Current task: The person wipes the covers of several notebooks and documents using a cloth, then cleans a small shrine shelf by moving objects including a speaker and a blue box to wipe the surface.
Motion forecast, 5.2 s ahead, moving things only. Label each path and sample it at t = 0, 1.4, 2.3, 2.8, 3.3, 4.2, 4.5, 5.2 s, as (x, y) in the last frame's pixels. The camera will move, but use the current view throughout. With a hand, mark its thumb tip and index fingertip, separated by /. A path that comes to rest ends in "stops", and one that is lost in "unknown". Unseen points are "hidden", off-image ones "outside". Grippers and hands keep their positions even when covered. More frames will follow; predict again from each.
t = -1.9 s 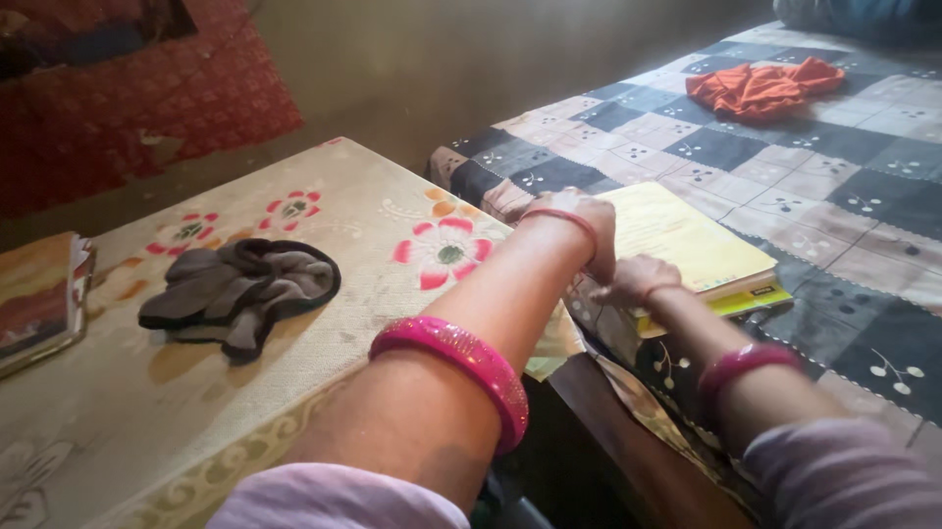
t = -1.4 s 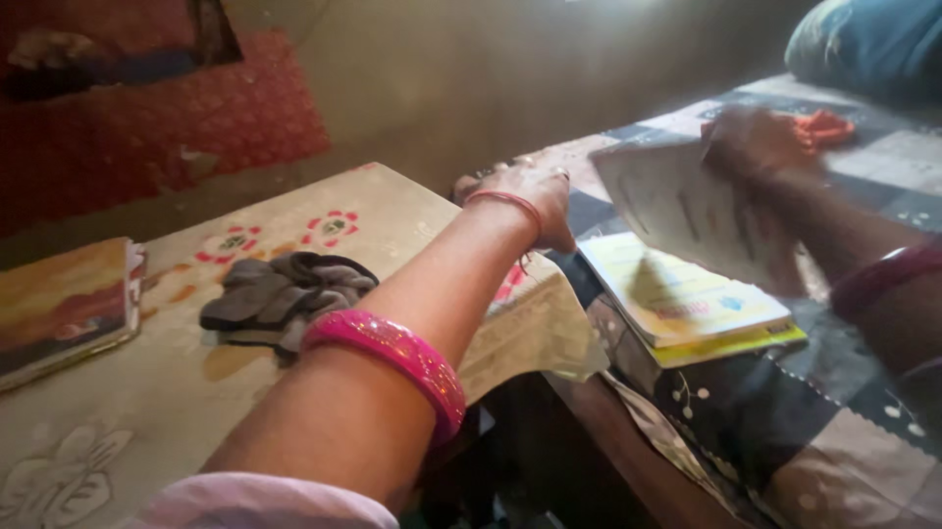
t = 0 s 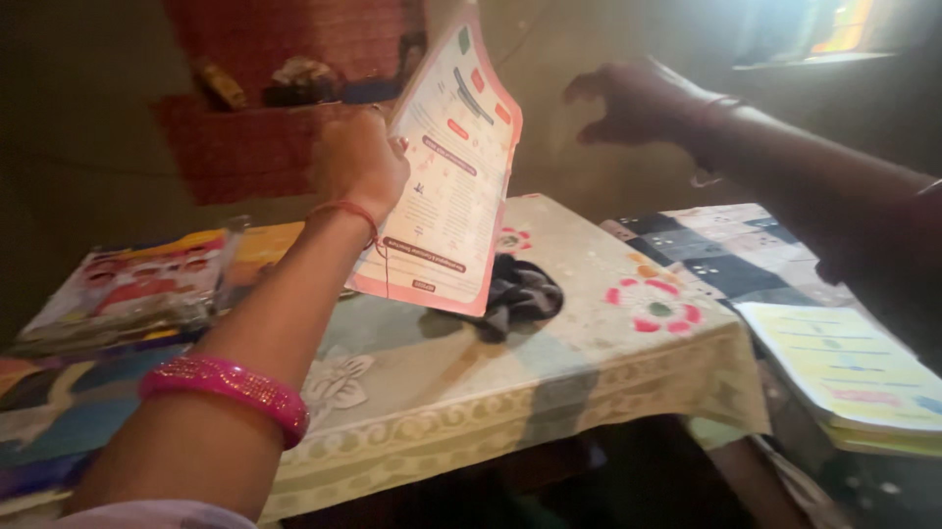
gray cloth: (512, 297) (388, 315) (413, 311) (444, 302) (550, 282) stops
book with pale yellow front page and pink-bordered back: (449, 176) (361, 309) (370, 312) (380, 304) (386, 199) (312, 162) (300, 215) (291, 256)
left hand: (401, 142)/(384, 141) (321, 317)/(319, 300) (322, 316)/(319, 299) (321, 308)/(316, 295) (310, 181)/(312, 160) (194, 159)/(233, 139) (221, 231)/(227, 197) (264, 283)/(271, 289)
right hand: (583, 140)/(567, 95) (366, 320)/(370, 275) (396, 321)/(396, 287) (438, 321)/(417, 281) (483, 186)/(482, 179) (371, 121)/(365, 119) (350, 232)/(349, 229) (347, 274)/(348, 273)

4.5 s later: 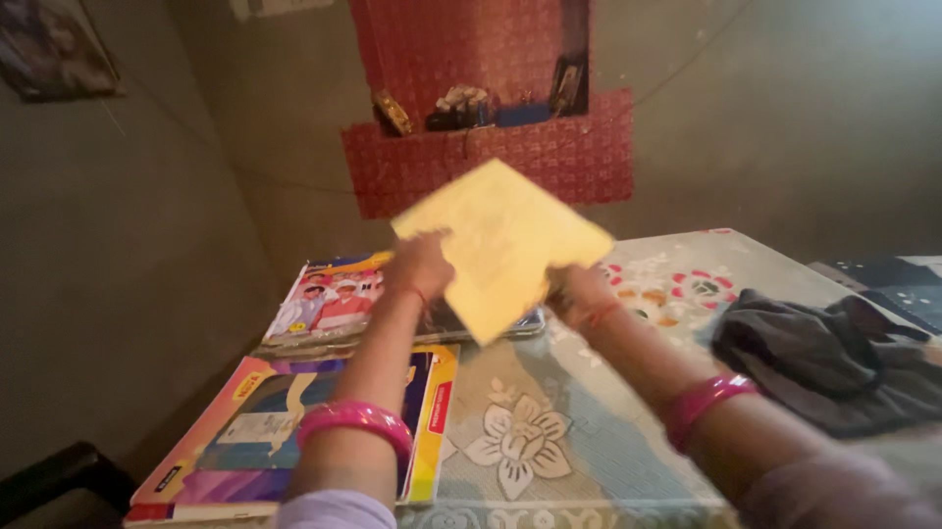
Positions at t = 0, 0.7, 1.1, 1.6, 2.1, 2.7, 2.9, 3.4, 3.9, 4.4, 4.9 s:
book with pale yellow front page and pink-bordered back: (500, 247) (479, 283) (476, 285) (463, 283) stops
book with yellow-white title page and orange back: hidden hidden hidden hidden outside outside outside outside outside (772, 334) (658, 320)
left hand: (446, 263)/(451, 230) (464, 310)/(466, 316) (466, 312)/(471, 302) (515, 308)/(542, 282) (776, 312)/(800, 295) outside outside outside outside (656, 237)/(627, 236) (616, 254)/(595, 242)
right hand: (548, 269)/(546, 264) (536, 309)/(536, 308) (535, 315)/(546, 301) (589, 276)/(588, 262) (855, 242)/(845, 238) outside outside outside outside (797, 229)/(760, 228) (713, 228)/(702, 214)

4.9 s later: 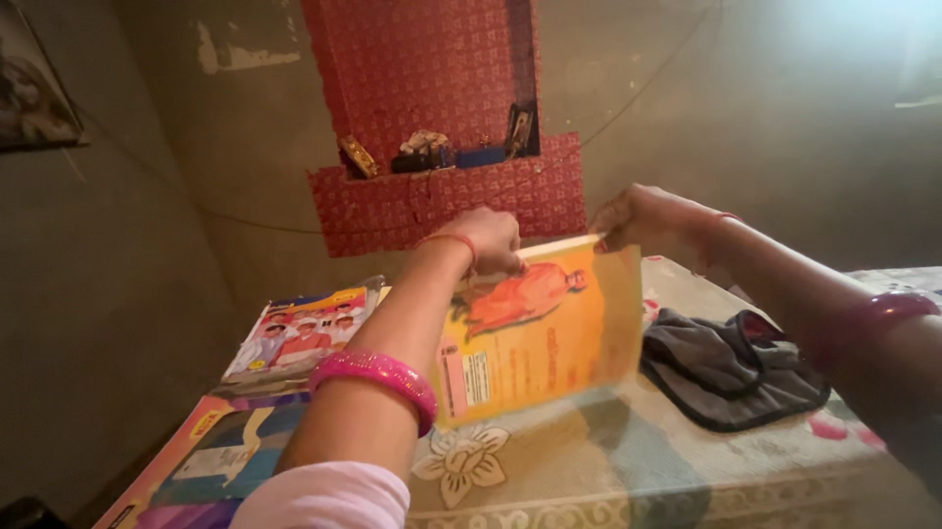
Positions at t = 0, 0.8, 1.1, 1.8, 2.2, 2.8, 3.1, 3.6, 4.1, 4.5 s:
gray cloth: (730, 367) (707, 373) (653, 262) (558, 362) (539, 359) (570, 361) (535, 376) (570, 385) (718, 352) (693, 354)
book with yellow-white title page and orange back: (537, 326) (547, 383) (553, 392) (530, 399) (530, 399) (530, 399) (530, 399) (530, 399) (547, 396) (561, 393)
left hand: (521, 275)/(507, 267) (523, 267)/(524, 263) (501, 352)/(485, 341) (464, 378)/(469, 373) (462, 382)/(466, 375) (458, 380)/(466, 371) (456, 382)/(466, 367) (454, 380)/(462, 367) (484, 381)/(469, 384) (510, 367)/(498, 365)
right hand: (603, 251)/(597, 239) (681, 364)/(675, 333) (654, 255)/(663, 213) (510, 353)/(522, 321) (491, 359)/(510, 322) (523, 359)/(537, 333) (492, 380)/(505, 344) (529, 395)/(530, 356) (664, 329)/(656, 317) (608, 384)/(608, 353)

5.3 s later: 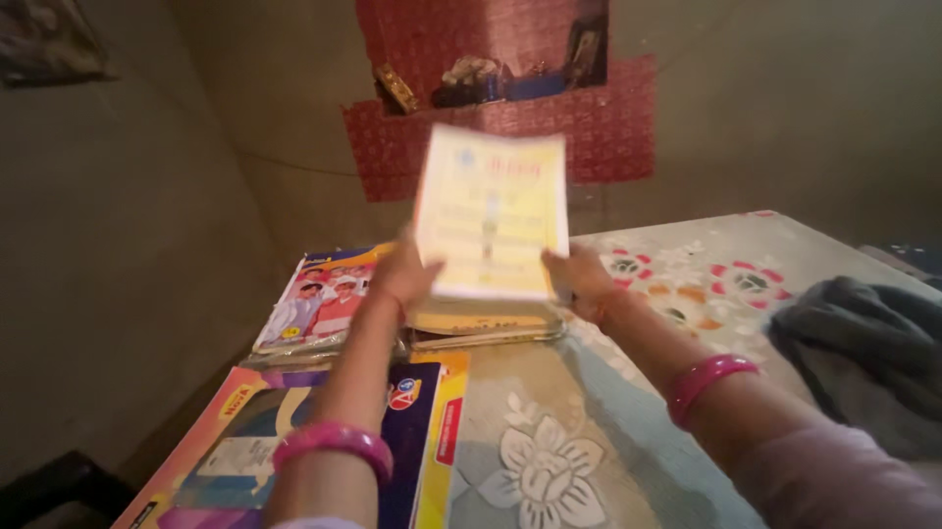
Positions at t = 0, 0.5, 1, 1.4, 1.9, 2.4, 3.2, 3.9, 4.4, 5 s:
gray cloth: (861, 353) (861, 353) (861, 353) (861, 353) (861, 353) (861, 353) (861, 353) (861, 353) (805, 348) (762, 278)
book with yellow-white title page and orange back: (493, 216) (471, 260) (468, 263) (465, 265) (456, 273) stops
lime green notebook: hidden hidden hidden hidden hidden outside outside outside (579, 388) (603, 389)
left hand: (446, 263)/(426, 226) (438, 317)/(424, 299) (454, 331)/(416, 291) (453, 333)/(403, 293) (473, 316)/(426, 279) (935, 371)/(858, 269) outside (873, 133)/outside (675, 288)/(649, 252) (525, 366)/(518, 346)
right hand: (542, 252)/(537, 250) (527, 280)/(537, 274) (502, 295)/(530, 265) (496, 319)/(522, 267) (545, 315)/(562, 247) outside outside outside (757, 303)/(771, 249) (760, 254)/(783, 222)

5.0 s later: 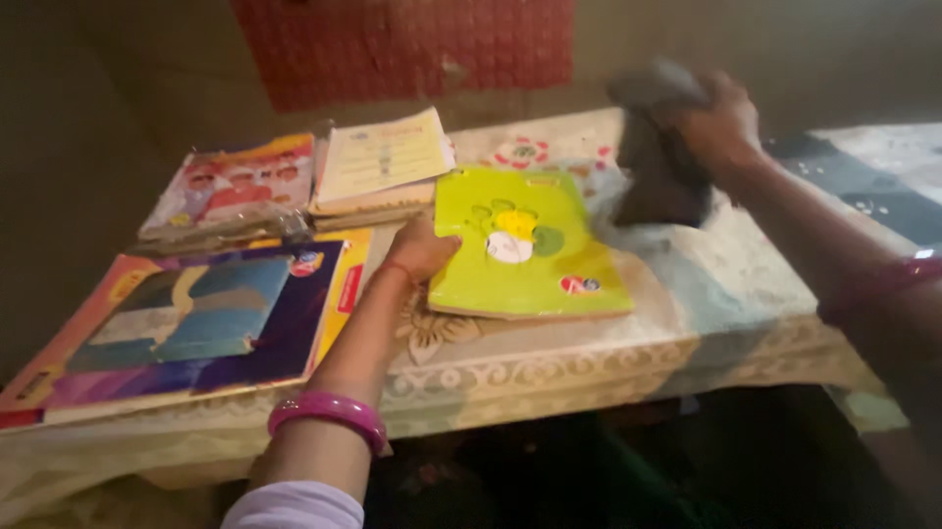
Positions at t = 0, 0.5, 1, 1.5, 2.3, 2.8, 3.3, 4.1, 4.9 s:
gray cloth: (662, 147) (559, 218) (544, 214) (539, 243) (568, 221) (576, 237) (577, 223) (528, 239) (628, 230)
right hand: (658, 118)/(680, 90) (503, 225)/(505, 192) (487, 221)/(487, 187) (494, 265)/(484, 225) (516, 232)/(518, 198) (532, 250)/(521, 211) (530, 241)/(527, 206) (481, 255)/(478, 216) (589, 231)/(579, 202)

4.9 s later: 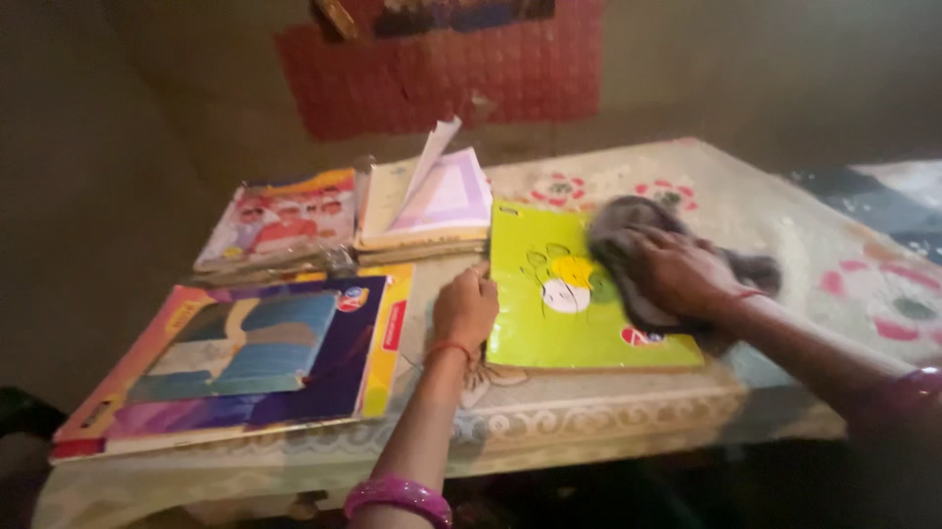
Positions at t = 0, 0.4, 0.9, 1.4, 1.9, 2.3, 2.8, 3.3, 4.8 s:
gray cloth: (670, 267) (685, 241) stops
lime green notebook: (581, 287) (577, 207) (349, 29) (325, 191) (312, 194) (298, 202) (282, 217) stops
left hand: (493, 280)/(490, 267) (517, 200)/(501, 165) (285, 69)/(233, 9) (353, 235)/(339, 213) (368, 242)/(361, 222) (377, 253)/(362, 230) (424, 343)/(415, 309) (432, 441)/(418, 346) (416, 432)/(450, 354)
right hand: (629, 269)/(618, 239) (624, 229)/(647, 189) (444, 107)/(431, 98) (408, 230)/(414, 235) (377, 245)/(385, 240) (371, 255)/(371, 246) (513, 301)/(492, 262) (628, 381)/(582, 324) (627, 393)/(557, 342)

